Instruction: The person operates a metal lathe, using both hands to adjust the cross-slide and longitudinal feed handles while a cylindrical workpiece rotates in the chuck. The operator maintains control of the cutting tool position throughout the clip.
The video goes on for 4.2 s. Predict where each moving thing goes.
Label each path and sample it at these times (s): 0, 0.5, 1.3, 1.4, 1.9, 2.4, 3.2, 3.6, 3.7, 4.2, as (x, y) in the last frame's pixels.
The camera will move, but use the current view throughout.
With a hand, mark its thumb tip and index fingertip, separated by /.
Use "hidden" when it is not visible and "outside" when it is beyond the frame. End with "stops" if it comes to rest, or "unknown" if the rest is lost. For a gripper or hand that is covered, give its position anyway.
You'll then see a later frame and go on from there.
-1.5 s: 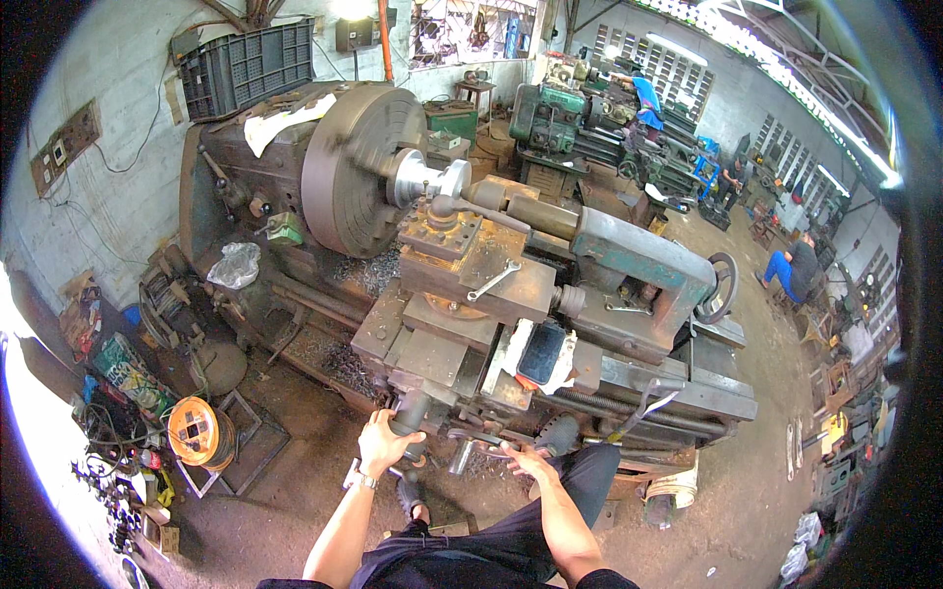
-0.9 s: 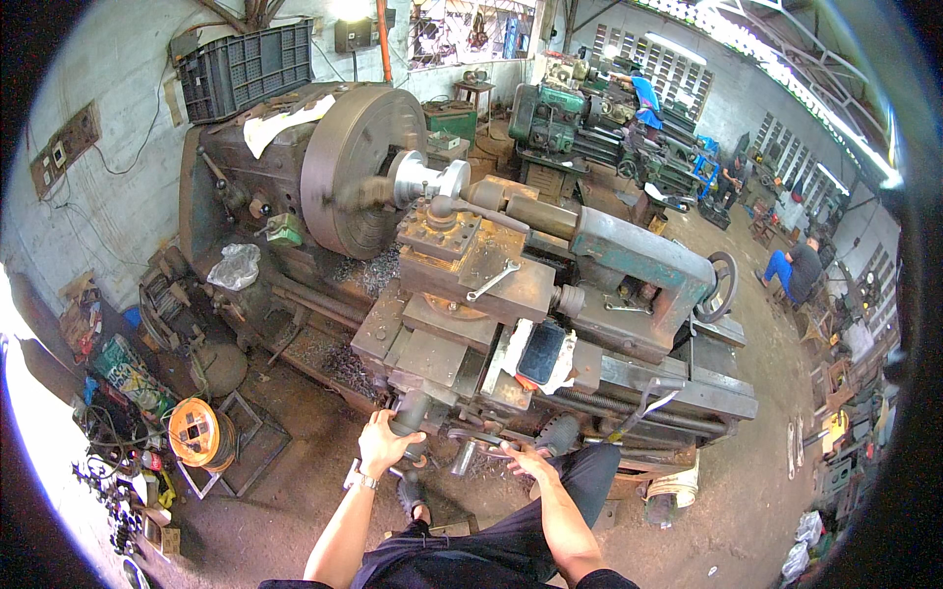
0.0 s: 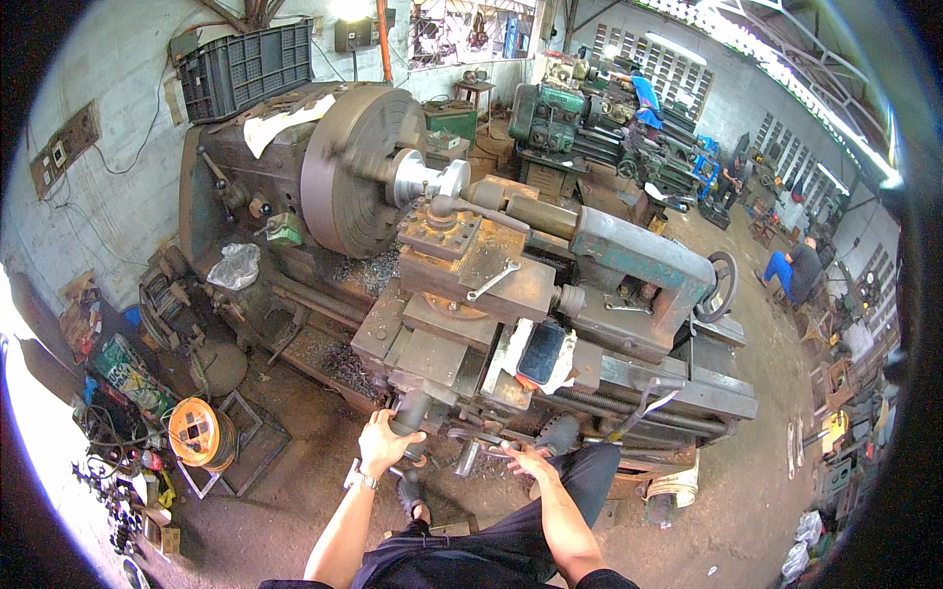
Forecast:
large carriage handwheel with steel handle: (479, 437) (479, 437) (498, 429) (501, 431) (486, 441) (486, 443) (489, 441) (486, 440) (486, 439) (491, 445)
right hand: (502, 445)/(511, 444) (502, 445)/(511, 444) (520, 430)/(522, 437) (518, 436)/(521, 437) (505, 444)/(517, 446) stops

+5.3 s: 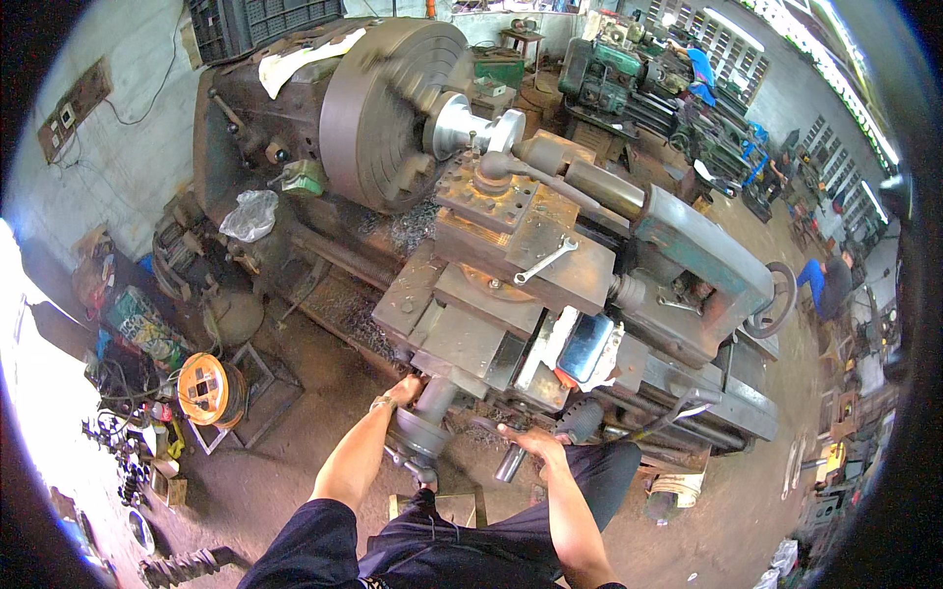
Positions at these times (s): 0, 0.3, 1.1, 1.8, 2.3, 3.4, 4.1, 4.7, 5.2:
left hand: (429, 377)/(422, 395) (427, 377)/(420, 395) (427, 378)/(420, 396) (428, 378)/(421, 396) (428, 379)/(421, 396) (425, 381)/(419, 397) (430, 379)/(425, 396) (423, 419)/(401, 402) (439, 433)/(404, 401)

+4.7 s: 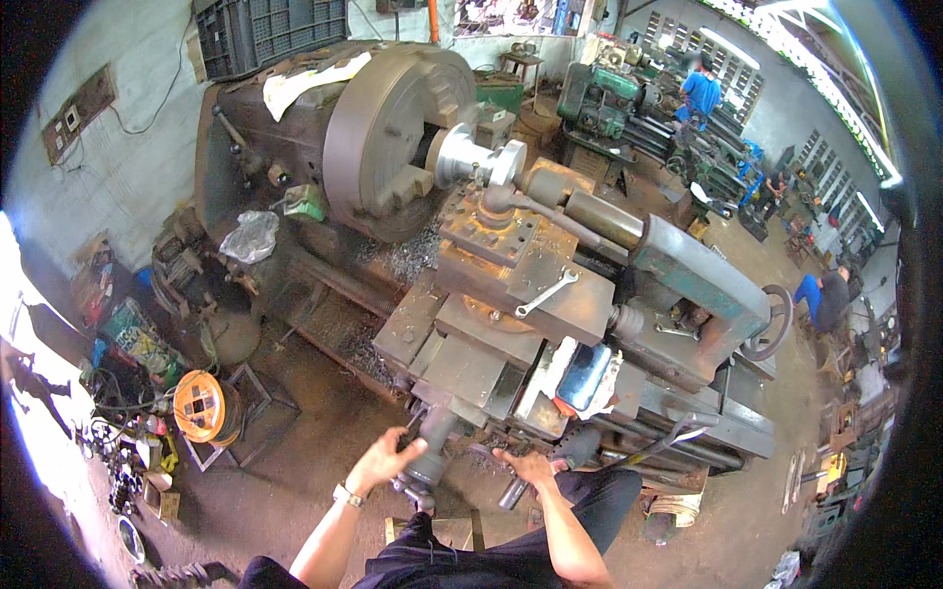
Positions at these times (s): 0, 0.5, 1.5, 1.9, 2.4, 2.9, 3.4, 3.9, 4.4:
small dark cross-slide handwheel: (420, 461) (417, 460) (416, 462) (411, 466) (407, 460) (403, 457) (404, 458) (390, 446) (390, 437)
large carriage handwheel with steel handle: (501, 455) (505, 459) (506, 464) (503, 481) (496, 478) (489, 477) (493, 468) (484, 458) (480, 448)
left hand: (423, 446)/(401, 429) (439, 460)/(404, 428) (438, 467)/(389, 430) (434, 473)/(389, 439) (424, 470)/(390, 436) (421, 468)/(383, 434) (423, 466)/(384, 431) (409, 457)/(387, 425) (411, 452)/(371, 419)
right hand: (500, 456)/(517, 463) (512, 456)/(518, 470) (493, 482)/(494, 482) (503, 492)/(505, 496) (504, 494)/(501, 499) (476, 483)/(476, 487) (497, 491)/(497, 494) (512, 470)/(521, 475) (500, 457)/(506, 463)

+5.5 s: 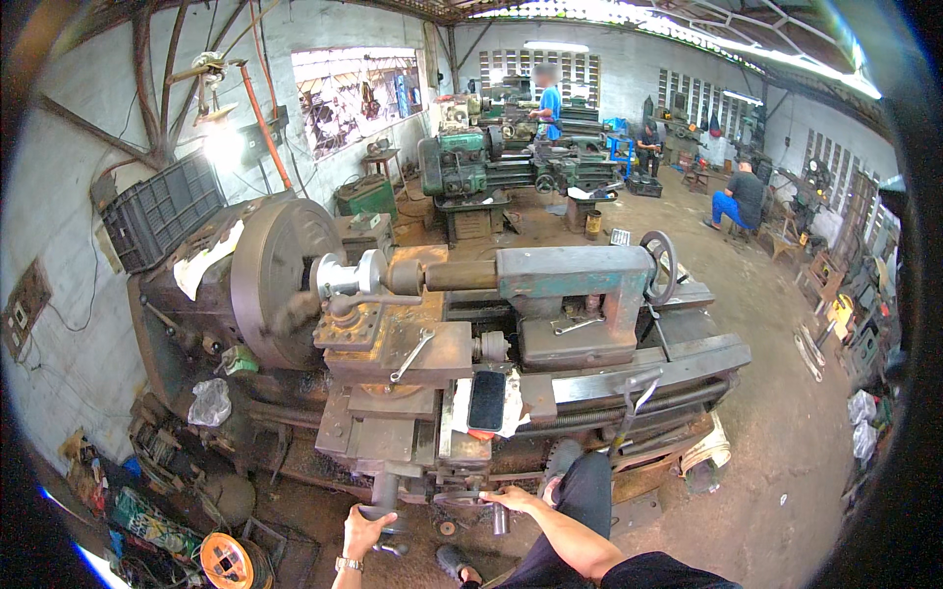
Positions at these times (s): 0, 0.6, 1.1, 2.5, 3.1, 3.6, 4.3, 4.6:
large carriage handwheel with steel handle: (466, 498) (465, 498) (466, 496) (471, 495) (470, 493) (478, 493) (485, 498) (482, 499)
left hand: (396, 517)/(361, 510) (395, 517)/(364, 512) (396, 518)/(363, 510) (403, 517)/(371, 512) (407, 517)/(364, 508) (415, 519)/(365, 507) (413, 525)/(388, 530) (406, 526)/(377, 529)
right hand: (479, 494)/(492, 505) (480, 496)/(486, 500) (480, 496)/(495, 503) (487, 493)/(501, 500) (487, 493)/(501, 499) (494, 490)/(505, 500) stops

